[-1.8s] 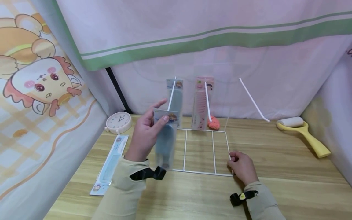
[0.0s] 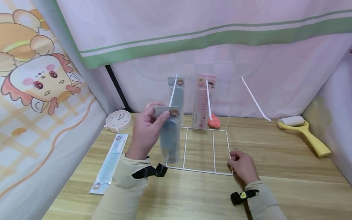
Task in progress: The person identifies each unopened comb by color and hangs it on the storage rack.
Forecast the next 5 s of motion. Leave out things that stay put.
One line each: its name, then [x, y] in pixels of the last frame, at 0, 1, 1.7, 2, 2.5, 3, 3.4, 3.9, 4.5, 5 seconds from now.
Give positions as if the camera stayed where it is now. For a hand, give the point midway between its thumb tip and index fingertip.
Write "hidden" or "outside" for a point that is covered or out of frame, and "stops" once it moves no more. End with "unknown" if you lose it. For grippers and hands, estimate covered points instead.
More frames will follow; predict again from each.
packaged blue comb: [169, 134] [168, 142] [166, 144] [166, 145] [166, 145] [165, 148] [165, 148] [168, 138] [171, 123] [173, 113]
white wire storage rack with hooks: [200, 129] [200, 129] [200, 129] [200, 129] [200, 129] [200, 129] [200, 129] [194, 134] stops
left hand: [166, 110] [165, 115] [165, 115] [163, 115] [162, 115] [163, 115] [163, 113] [162, 111] [162, 100] [165, 92]

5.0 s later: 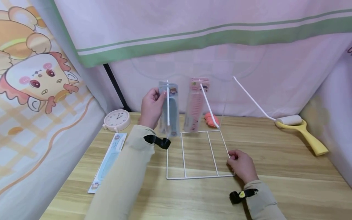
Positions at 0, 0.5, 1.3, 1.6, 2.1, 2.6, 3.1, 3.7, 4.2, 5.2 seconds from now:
packaged blue comb: [172, 112] [174, 105] stops
left hand: [164, 92] [167, 87] [162, 90] [159, 96] [147, 113] [127, 134] [104, 153] [93, 170] [94, 175] [96, 186]

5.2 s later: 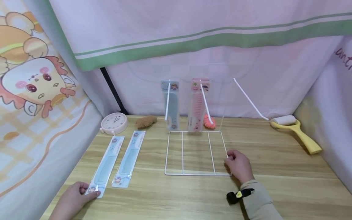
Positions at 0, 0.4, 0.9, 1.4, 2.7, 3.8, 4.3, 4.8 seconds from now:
packaged blue comb: [106, 167] [103, 167] [93, 166] [82, 162] [83, 167] [131, 164] [141, 165] [152, 159]
left hand: [93, 189] [90, 189] [73, 185] [54, 176] [63, 140] [123, 131] [138, 130] [149, 127]

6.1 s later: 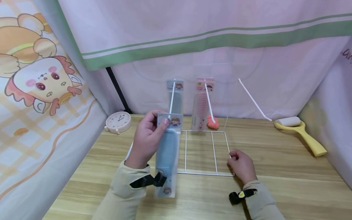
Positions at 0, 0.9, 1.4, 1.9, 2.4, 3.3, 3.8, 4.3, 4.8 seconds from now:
packaged blue comb: [168, 154] [172, 136] [174, 127] [176, 118] [176, 109] [176, 106] stops
left hand: [165, 118] [166, 109] [168, 101] [168, 94] [169, 88] [157, 105] [146, 129] [121, 147] [118, 159]

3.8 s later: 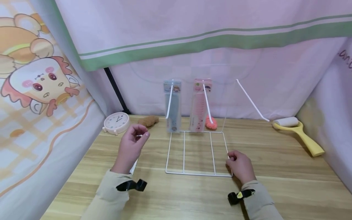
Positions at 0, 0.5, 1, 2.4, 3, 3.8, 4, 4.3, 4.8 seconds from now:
packaged blue comb: [134, 166] [134, 166] [134, 166] [129, 157] [128, 155] [120, 146] [121, 146] [118, 148] [125, 145]
left hand: [144, 130] [118, 147] [116, 160] [122, 178] [113, 169] [95, 149] [95, 143] [97, 136] [105, 125]

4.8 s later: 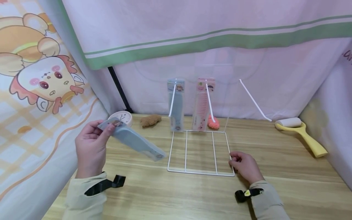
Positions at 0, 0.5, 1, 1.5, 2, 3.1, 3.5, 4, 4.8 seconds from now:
packaged blue comb: [133, 140] [142, 146] [153, 147] [164, 146] [168, 143] [170, 142] [170, 137] [173, 128] [176, 115]
left hand: [109, 123] [134, 124] [149, 125] [161, 122] [165, 119] [166, 117] [166, 115] [166, 108] [168, 96]

